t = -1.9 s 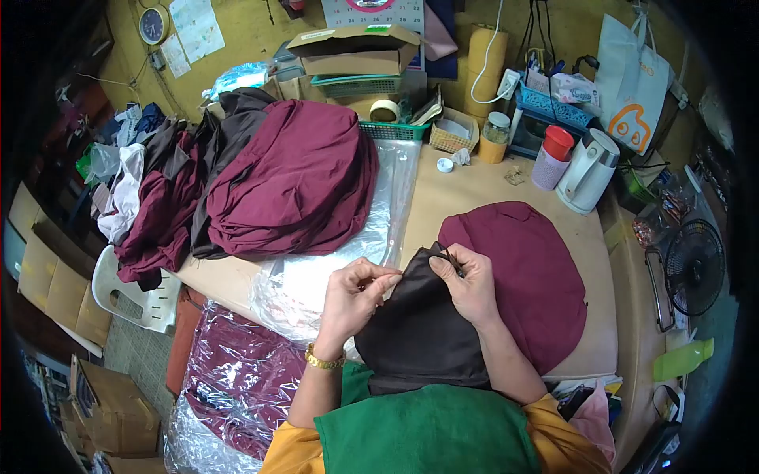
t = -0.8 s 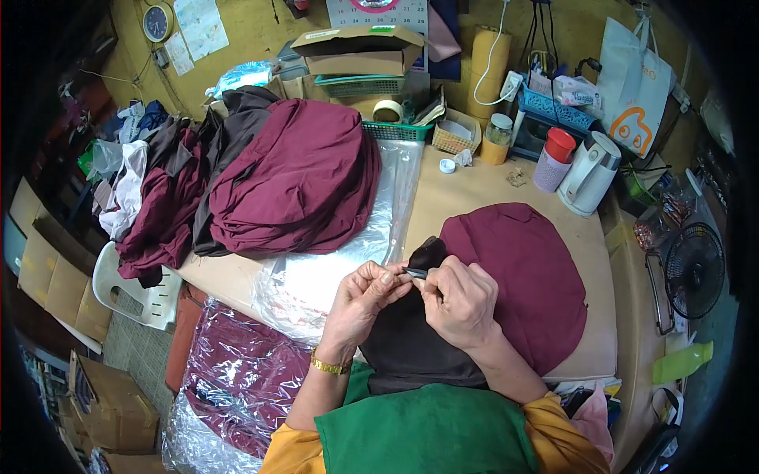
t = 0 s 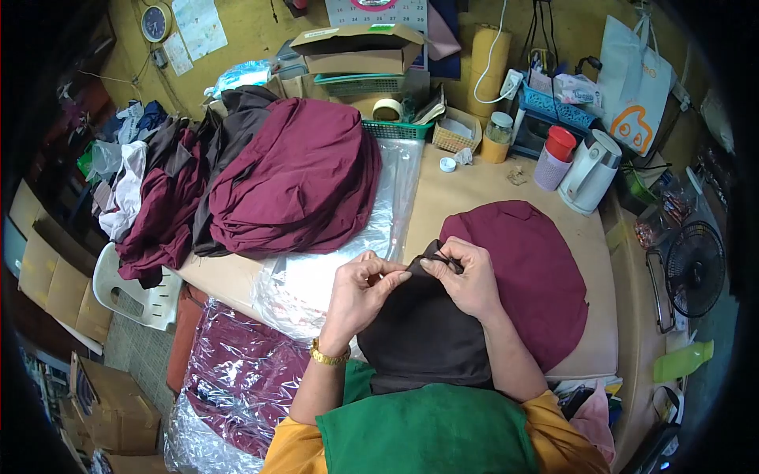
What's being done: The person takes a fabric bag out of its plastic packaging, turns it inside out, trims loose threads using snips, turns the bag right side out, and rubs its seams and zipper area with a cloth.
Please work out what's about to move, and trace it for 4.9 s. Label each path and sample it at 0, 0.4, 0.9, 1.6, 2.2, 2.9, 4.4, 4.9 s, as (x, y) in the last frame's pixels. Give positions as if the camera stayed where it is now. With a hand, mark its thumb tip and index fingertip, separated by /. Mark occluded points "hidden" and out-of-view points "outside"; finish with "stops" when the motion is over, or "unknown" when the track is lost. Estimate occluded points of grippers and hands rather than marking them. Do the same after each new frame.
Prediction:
black thread snips: (451, 262) (449, 263) (413, 275) (454, 260) (433, 271) (450, 265) (419, 268) (469, 243)
left hand: (406, 279)/(401, 265) (384, 275)/(380, 284) (377, 269)/(381, 279) (381, 276)/(385, 288) (392, 275)/(385, 244) (409, 266)/(403, 247) (397, 264)/(404, 273) (409, 283)/(396, 283)
right hand: (423, 262)/(437, 269) (421, 264)/(437, 269) (418, 284)/(423, 269) (419, 257)/(439, 240) (410, 273)/(415, 273) (429, 262)/(440, 275) (429, 278)/(430, 265) (449, 234)/(449, 245)

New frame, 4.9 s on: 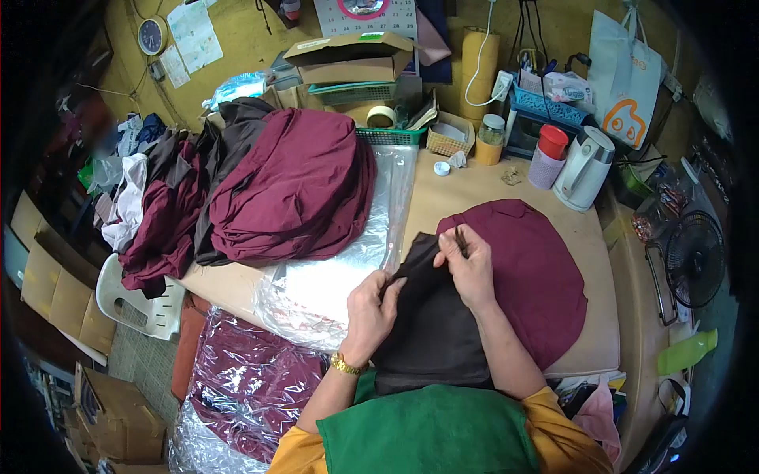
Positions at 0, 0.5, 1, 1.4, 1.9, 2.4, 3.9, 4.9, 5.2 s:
maroon fabric bag with dark lining: (500, 294) (466, 282) (490, 264) (491, 266) (489, 269) (492, 267) (491, 259) stops
black thread snips: (461, 243) (444, 239) (433, 236) (448, 232) (448, 233) (449, 238) hidden (436, 277) (434, 277)
left hand: (405, 285)/(392, 286) (385, 281)/(384, 284) (322, 273)/(324, 285) (415, 275)/(403, 281) (367, 271)/(368, 264) (389, 279)/(390, 297) (391, 315)/(385, 322) (375, 284)/(389, 285) (378, 285)/(388, 278)
right hand: (441, 235)/(441, 246) (451, 163)/(452, 148) (441, 242)/(432, 227) (442, 231)/(443, 225) (439, 229)/(440, 233) (440, 232)/(441, 239) (401, 283)/(401, 281) (414, 271)/(421, 275) (412, 274)/(418, 274)

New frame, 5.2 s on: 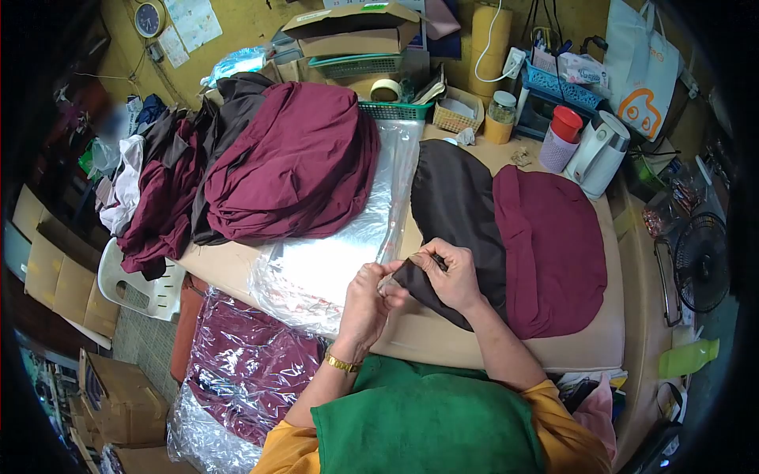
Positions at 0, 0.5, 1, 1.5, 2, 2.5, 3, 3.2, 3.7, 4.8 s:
maroon fabric bag with dark lining: (503, 239) (496, 240) (493, 242) (493, 242) (492, 241) (489, 241) (488, 242) (487, 241) (487, 241) (494, 234)
black thread snips: (438, 261) (439, 252) (431, 259) (431, 261) (436, 259) (406, 265) (387, 270) (392, 267) (390, 262) (414, 289)
left hand: (377, 267)/(388, 260) (346, 271)/(350, 273) (364, 270)/(353, 254) (350, 278)/(352, 286) (380, 276)/(374, 291) (359, 262)/(362, 286) (364, 263)/(367, 288) (365, 264)/(367, 290) (360, 266)/(364, 288) (383, 298)/(374, 267)
right hand: (413, 257)/(420, 257) (422, 249)/(426, 246) (418, 258)/(425, 255) (418, 260)/(423, 256) (420, 259)/(425, 254) (402, 274)/(404, 254) (392, 278)/(397, 270) (396, 275)/(401, 265) (392, 268)/(397, 260) (409, 290)/(409, 282)

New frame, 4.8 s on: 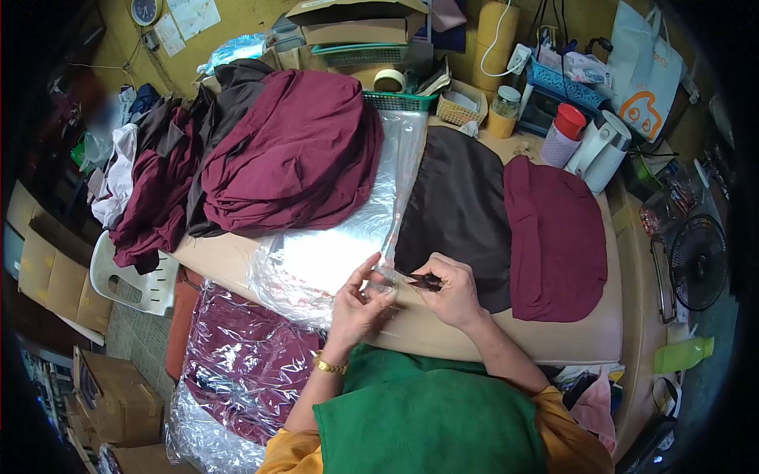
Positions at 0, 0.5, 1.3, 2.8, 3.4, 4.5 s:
maroon fabric bag with dark lining: (504, 228) (503, 229) (508, 231) (476, 256) (455, 175) (417, 236)
black thread snips: (425, 282) (418, 275) hidden hidden hidden (534, 186)
left hand: (393, 291)/(382, 259) (375, 270)/(388, 270) (313, 264)/(318, 260) (265, 304)/(266, 304) (270, 442)/(283, 433) (463, 366)/(455, 366)
right hand: (419, 283)/(420, 275) (415, 285)/(424, 262) (436, 271)/(451, 239) (525, 138)/(521, 138) (593, 47)/(583, 33) (525, 219)/(519, 206)

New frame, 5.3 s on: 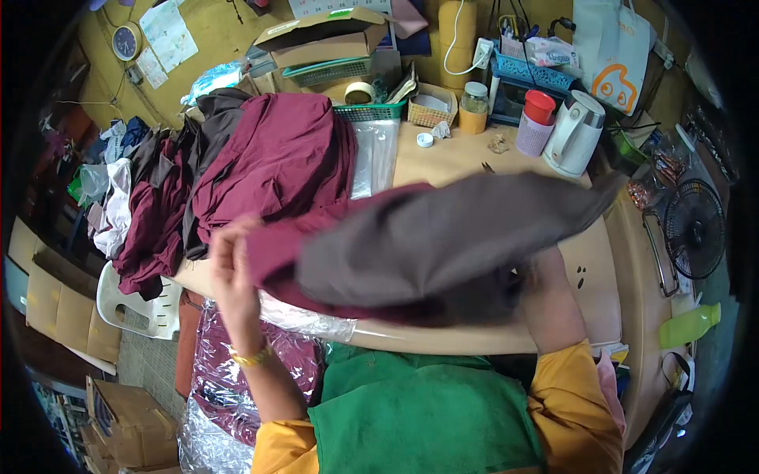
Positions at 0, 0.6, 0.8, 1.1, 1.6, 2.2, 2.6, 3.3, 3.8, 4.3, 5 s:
maroon fabric bag with dark lining: (409, 249) (385, 265) (365, 269) (357, 272) (343, 279) (354, 243) (388, 269) (377, 212) (381, 199) (392, 200) (378, 263)
left hand: (245, 236)/(247, 234) (375, 283)/(370, 272) (419, 293)/(424, 249) (405, 302)/(397, 249) (330, 265)/(331, 252) (332, 238)/(332, 221) (407, 275)/(388, 260) (436, 280)/(433, 278) (414, 267)/(405, 267) (422, 282)/(417, 282) (448, 296)/(446, 297)
right hand: (467, 213)/(463, 189) (473, 246)/(472, 228) (439, 257)/(435, 245) (438, 275)/(433, 259) (459, 296)/(470, 283) (434, 321)/(439, 242) (474, 266)/(465, 252) (386, 269)/(388, 230) (382, 256)/(383, 212) (375, 222)/(382, 181) (393, 267)/(391, 220)

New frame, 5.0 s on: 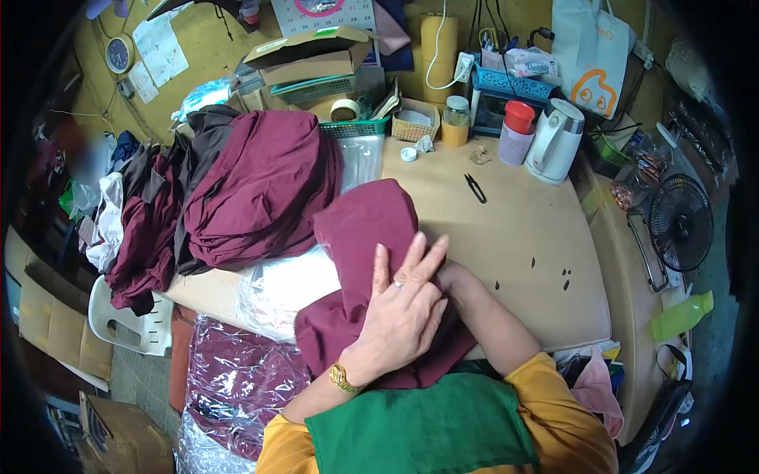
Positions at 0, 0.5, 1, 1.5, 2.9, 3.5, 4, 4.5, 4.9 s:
maroon fabric bag with dark lining: (365, 273) (410, 221) (400, 216) (395, 237) (422, 235) (415, 234) (395, 226) (393, 237) (395, 238)
left hand: (432, 301)/(431, 302) (438, 333)/(433, 333) (463, 339)/(465, 320) (381, 282)/(362, 277) (252, 206)/(249, 227) (347, 246)/(346, 238) (394, 313)/(379, 272) (339, 312)/(321, 298) (346, 308)/(341, 309)
right hand: (380, 276)/(376, 232) (399, 197)/(409, 161) (395, 195)/(407, 160) (443, 233)/(445, 207) (496, 145)/(497, 150) (479, 190)/(469, 180) (449, 251)/(454, 253) (448, 301)/(450, 294) (366, 312)/(366, 295)

